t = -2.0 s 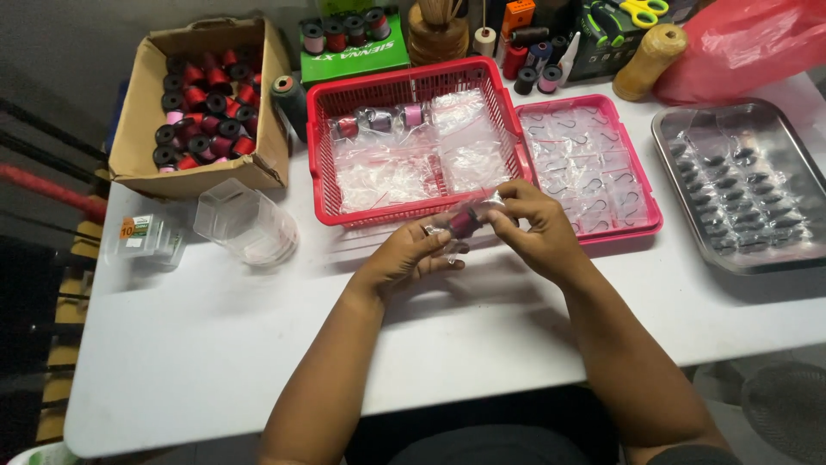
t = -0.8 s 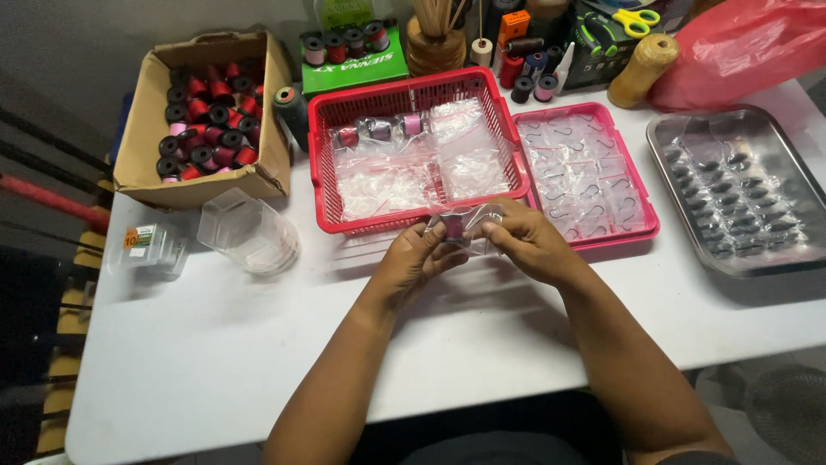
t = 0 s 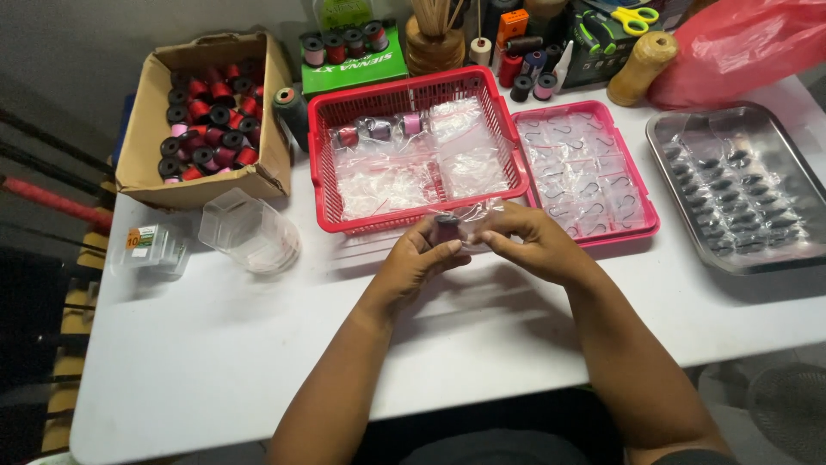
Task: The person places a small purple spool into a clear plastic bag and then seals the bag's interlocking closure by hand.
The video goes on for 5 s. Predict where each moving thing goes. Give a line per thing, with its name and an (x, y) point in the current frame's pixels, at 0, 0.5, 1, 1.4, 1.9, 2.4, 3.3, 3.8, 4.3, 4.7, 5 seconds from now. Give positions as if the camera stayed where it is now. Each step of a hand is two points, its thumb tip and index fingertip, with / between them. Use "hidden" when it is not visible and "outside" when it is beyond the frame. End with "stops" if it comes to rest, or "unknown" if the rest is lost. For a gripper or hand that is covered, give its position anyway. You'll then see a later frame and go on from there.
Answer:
small purple thread spool: (447, 229) (470, 262) (458, 234) stops
small clear zip bag: (467, 226) (474, 243) (462, 227) stops
left hand: (464, 241)/(460, 225) (467, 255)/(475, 245) (460, 236)/(457, 212) (457, 230)/(458, 221) (453, 235)/(454, 225) (445, 232)/(449, 218) (442, 223)/(451, 221) (447, 229)/(452, 220) stops
right hand: (478, 236)/(474, 245) (487, 244)/(506, 253) (479, 238)/(471, 216) (485, 220)/(476, 220) (480, 224)/(465, 216) (480, 222)/(471, 214) (477, 219)/(467, 219) (479, 219)/(467, 220) (480, 218)/(469, 216) (480, 216)/(467, 214) (474, 225)/(466, 215)

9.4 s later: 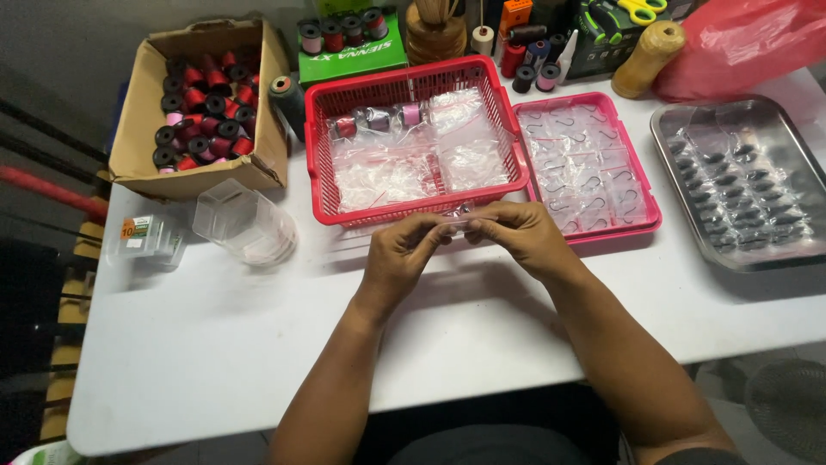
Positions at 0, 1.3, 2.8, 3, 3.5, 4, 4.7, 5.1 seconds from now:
left hand: (449, 226)/(457, 222) (472, 241)/(465, 215) (444, 219)/(446, 211) (443, 219)/(445, 211) (444, 218)/(447, 211) (460, 229)/(460, 223) (465, 234)/(459, 232) (470, 238)/(462, 230)

